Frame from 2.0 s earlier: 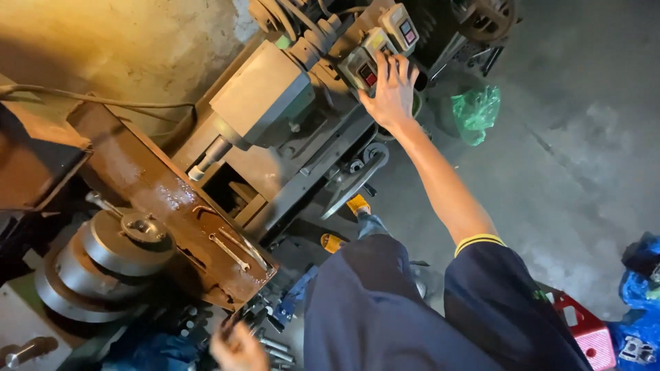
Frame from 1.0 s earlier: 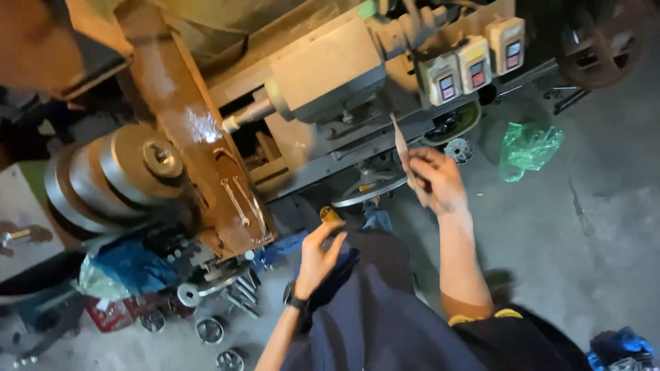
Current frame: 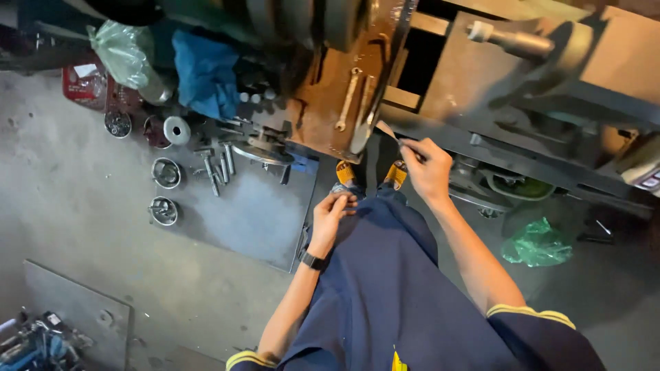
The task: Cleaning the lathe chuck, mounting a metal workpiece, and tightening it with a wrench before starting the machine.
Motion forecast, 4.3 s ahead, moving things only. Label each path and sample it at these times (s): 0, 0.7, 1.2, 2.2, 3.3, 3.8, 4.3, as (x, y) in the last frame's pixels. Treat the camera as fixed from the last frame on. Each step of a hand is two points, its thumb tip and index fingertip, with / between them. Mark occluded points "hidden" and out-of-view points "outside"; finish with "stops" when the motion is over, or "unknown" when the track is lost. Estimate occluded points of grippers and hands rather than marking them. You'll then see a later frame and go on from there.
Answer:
thin metal hand scraper: (403, 144) (353, 90) (419, 77) hidden (401, 31) (396, 29) (400, 21)
small gray abrasive scrap: (341, 193) (281, 188) (195, 92) hidden hidden hidden hidden
left hand: (345, 197)/(351, 196) (278, 187)/(285, 186) (187, 91)/(192, 86) outside outside outside outside
right hand: (404, 149)/(403, 143) (358, 101)/(361, 101) (417, 68)/(415, 65) (384, 32)/(379, 4) (393, 27)/outside (392, 24)/outside (398, 23)/outside

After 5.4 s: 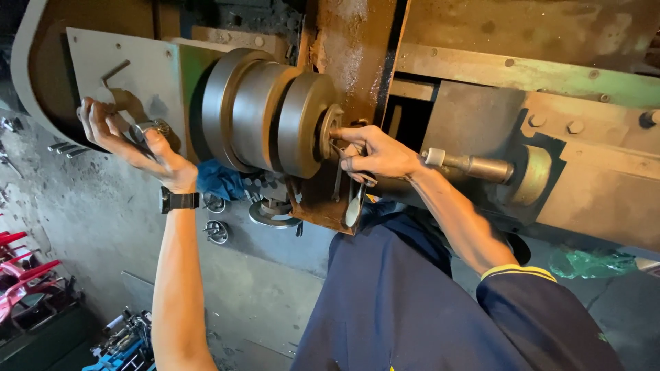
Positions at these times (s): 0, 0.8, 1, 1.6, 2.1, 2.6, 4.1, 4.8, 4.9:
thin metal hand scraper: (349, 163) (354, 163) (357, 169) (364, 174) (365, 176) (373, 171) (369, 177) (355, 167) (355, 166)
right hand: (344, 166)/(320, 139) (351, 168)/(326, 138) (346, 168)/(331, 150) (349, 170)/(332, 149) (347, 171)/(328, 146) (354, 165)/(334, 143) (347, 170)/(341, 158) (347, 167)/(330, 133) (347, 168)/(329, 133)

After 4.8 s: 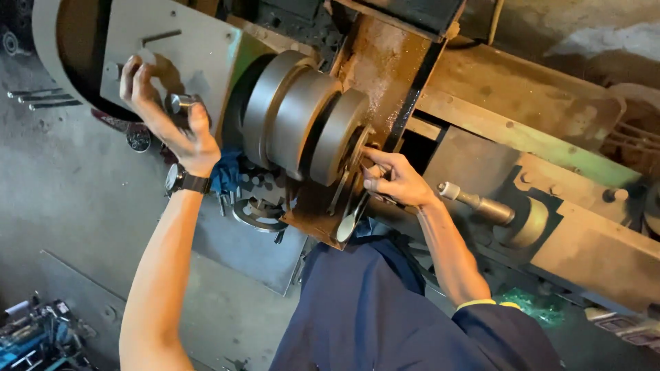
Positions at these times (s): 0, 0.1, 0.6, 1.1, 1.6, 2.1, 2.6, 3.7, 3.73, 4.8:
left hand: (194, 108)/(150, 65) (195, 109)/(151, 65) (194, 110)/(150, 67) (194, 110)/(151, 68) (195, 110)/(148, 72) (193, 111)/(143, 71) (196, 111)/(152, 69) (197, 110)/(156, 70) (197, 110)/(157, 71) (204, 108)/(168, 70)

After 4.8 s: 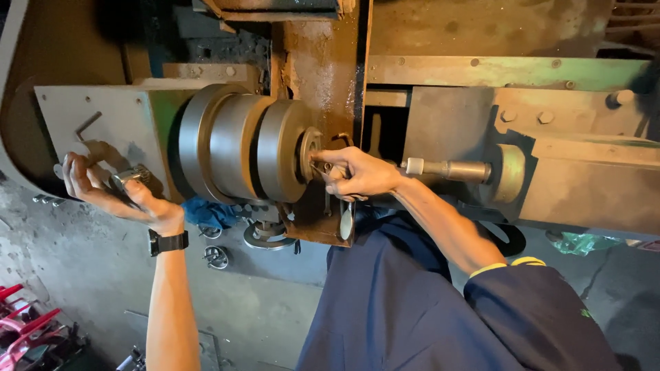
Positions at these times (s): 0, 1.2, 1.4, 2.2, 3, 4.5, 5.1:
thin metal hand scraper: (332, 182) (349, 167) (348, 166) (339, 176) stops
right hand: (331, 189)/(306, 153) (352, 170)/(339, 163) (343, 169)/(331, 159) (337, 180)/(310, 155) (337, 181)/(301, 153) (336, 182)/(300, 154) (344, 182)/(309, 153)

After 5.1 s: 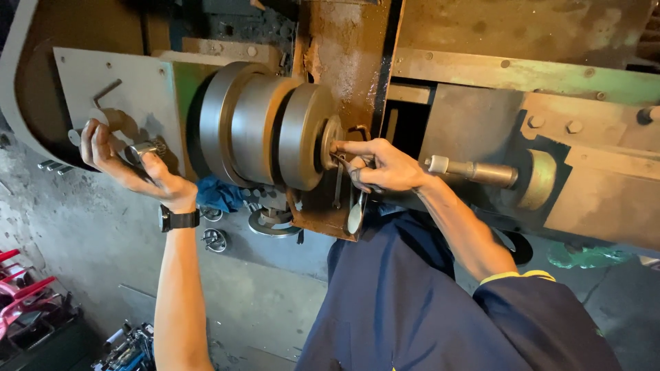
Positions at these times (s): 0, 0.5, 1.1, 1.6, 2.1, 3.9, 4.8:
thin metal hand scraper: (352, 169) (349, 171) (361, 174) (526, 266) outside hidden hidden
blue cloth rag: (219, 194) (219, 194) (219, 194) (219, 194) (219, 194) (219, 194) (201, 179)
left hand: (139, 158)/(101, 128) (140, 155)/(101, 130) (141, 155)/(99, 130) (141, 177)/(107, 179) unknown
right hand: (361, 175)/(328, 142) (354, 174)/(318, 144) (357, 178)/(335, 146) (529, 256)/(531, 261) outside outside (442, 278)/(447, 277)

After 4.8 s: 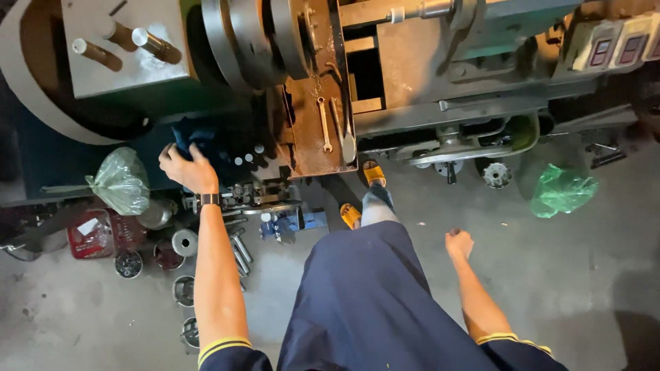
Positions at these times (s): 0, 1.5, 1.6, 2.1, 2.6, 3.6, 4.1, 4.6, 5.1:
blue cloth rag: (192, 142) (385, 232) (400, 223) (415, 170) (408, 169) (407, 92) (409, 90) (369, 154) (467, 197)
left hand: (191, 147)/(176, 146) (368, 254)/(371, 229) (374, 230)/(376, 225) (340, 177)/(349, 189) (388, 154)/(394, 138) (380, 22)/outside (401, 123)/(386, 98) (334, 141)/(356, 142) (406, 151)/(407, 129)
right hand: (448, 233)/(453, 233) (389, 229)/(392, 241) (411, 221)/(408, 233) (474, 183)/(470, 194) (435, 206)/(465, 172) (419, 56)/(390, 75) (431, 78)/(452, 107) (403, 180)/(402, 152) (503, 170)/(479, 162)

